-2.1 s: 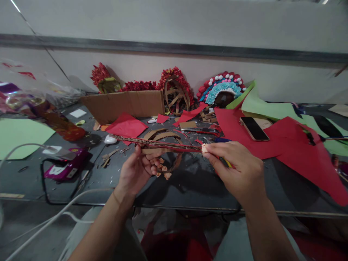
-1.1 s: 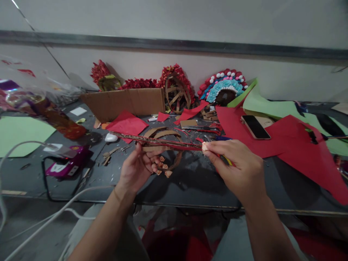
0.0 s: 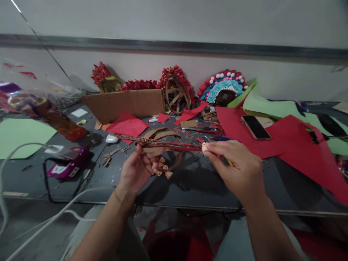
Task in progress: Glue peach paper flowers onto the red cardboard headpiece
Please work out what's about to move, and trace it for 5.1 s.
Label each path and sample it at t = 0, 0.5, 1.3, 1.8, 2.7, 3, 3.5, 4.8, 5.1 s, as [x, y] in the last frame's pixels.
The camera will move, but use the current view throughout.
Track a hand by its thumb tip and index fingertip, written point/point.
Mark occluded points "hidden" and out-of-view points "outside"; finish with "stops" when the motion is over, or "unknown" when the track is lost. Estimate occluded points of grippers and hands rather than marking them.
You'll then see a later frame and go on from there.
red cardboard headpiece: [158, 145] [158, 145] [163, 143] [155, 139] [154, 136] [156, 136] [158, 137] [158, 140] [158, 140]
blue hot glue gun: [223, 138] [223, 138] [223, 138] [223, 138] [223, 138] [240, 143] hidden hidden hidden
peach paper flower: [205, 147] [205, 147] [216, 142] [198, 137] [199, 130] [200, 131] stops
left hand: [143, 144]/[157, 147] [144, 144]/[157, 148] [146, 147]/[162, 147] [133, 145]/[144, 143] [134, 144]/[144, 142] [137, 144]/[146, 142] [139, 145]/[149, 142] [142, 147]/[154, 144] [142, 146]/[154, 145]
right hand: [209, 152]/[205, 150] [210, 151]/[205, 150] [221, 150]/[221, 134] [231, 146]/[228, 138] [241, 146]/[243, 147] [231, 148]/[235, 153] [255, 132]/[257, 130] [239, 144]/[258, 130] [240, 145]/[257, 134]

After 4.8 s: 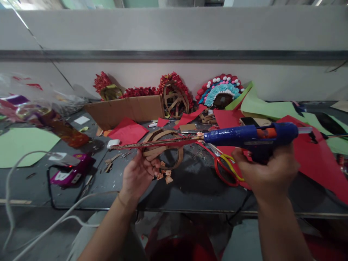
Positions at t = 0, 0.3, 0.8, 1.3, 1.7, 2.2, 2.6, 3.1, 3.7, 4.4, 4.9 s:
red cardboard headpiece: [157, 144] [157, 144] [157, 144] [157, 144] [157, 144] [154, 144] [146, 138] [143, 135] [140, 135] [142, 136] [159, 145]
blue hot glue gun: [256, 138] [256, 138] [256, 138] [260, 138] [259, 138] [254, 139] [235, 137] [240, 135] [225, 142] stops
peach paper flower: [201, 136] [200, 136] [201, 136] [201, 135] [201, 136] [199, 136] [194, 128] [188, 123] [186, 122] [186, 123] [204, 138]
peach paper flower: [169, 180] [169, 180] [169, 180] [169, 180] [169, 180] [169, 180] [169, 180] [169, 180] [169, 180] [168, 185] [214, 151]
left hand: [142, 152]/[153, 149] [142, 151]/[153, 150] [141, 152]/[155, 151] [141, 151]/[154, 150] [142, 151]/[153, 151] [139, 149]/[151, 152] [130, 147]/[141, 144] [127, 145]/[137, 145] [127, 147]/[137, 143] [128, 147]/[139, 144] [144, 150]/[156, 149]
right hand: [236, 146]/[253, 132] [236, 147]/[252, 136] [236, 146]/[253, 135] [239, 147]/[255, 136] [239, 147]/[257, 133] [238, 147]/[252, 137] [231, 147]/[238, 136] [233, 145]/[244, 140] [223, 149]/[224, 147] [170, 189]/[170, 184] [218, 159]/[220, 150]

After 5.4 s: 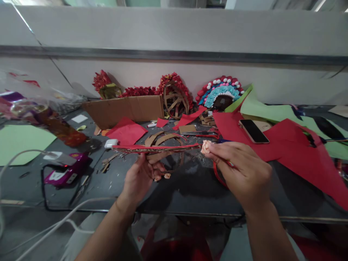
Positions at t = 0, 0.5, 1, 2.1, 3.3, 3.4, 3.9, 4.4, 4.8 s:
peach paper flower: [207, 148] [205, 150] [204, 154] stops
right hand: [213, 154]/[209, 150] [211, 154]/[206, 152] [213, 157]/[207, 159] stops

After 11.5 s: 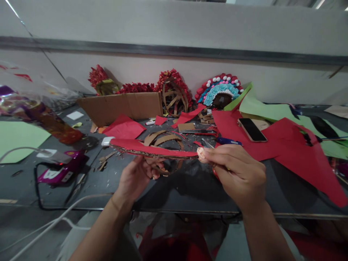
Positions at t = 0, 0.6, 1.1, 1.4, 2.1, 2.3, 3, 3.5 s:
red cardboard headpiece: [154, 152] [151, 148] [155, 148] [150, 145] [151, 142] [156, 142] stops
blue hot glue gun: [228, 141] [228, 141] [228, 141] [228, 141] [228, 141] [238, 147] hidden hidden
peach paper flower: hidden hidden [190, 152] [177, 146] [197, 136] [198, 137] stops
peach paper flower: [202, 154] [196, 151] [202, 153] [192, 148] [203, 137] [204, 138] [205, 138] hidden
left hand: [147, 157]/[158, 159] [144, 153]/[155, 158] [141, 151]/[149, 152] [135, 147]/[140, 150] [136, 146]/[142, 147] [138, 147]/[144, 148] [141, 149]/[148, 145] [141, 149]/[152, 148]
right hand: [212, 156]/[204, 158] [202, 159]/[196, 154] [223, 160]/[219, 152] [219, 158]/[213, 151] [233, 152]/[237, 155] [233, 152]/[235, 154] [243, 142]/[263, 134] [235, 146]/[257, 134]

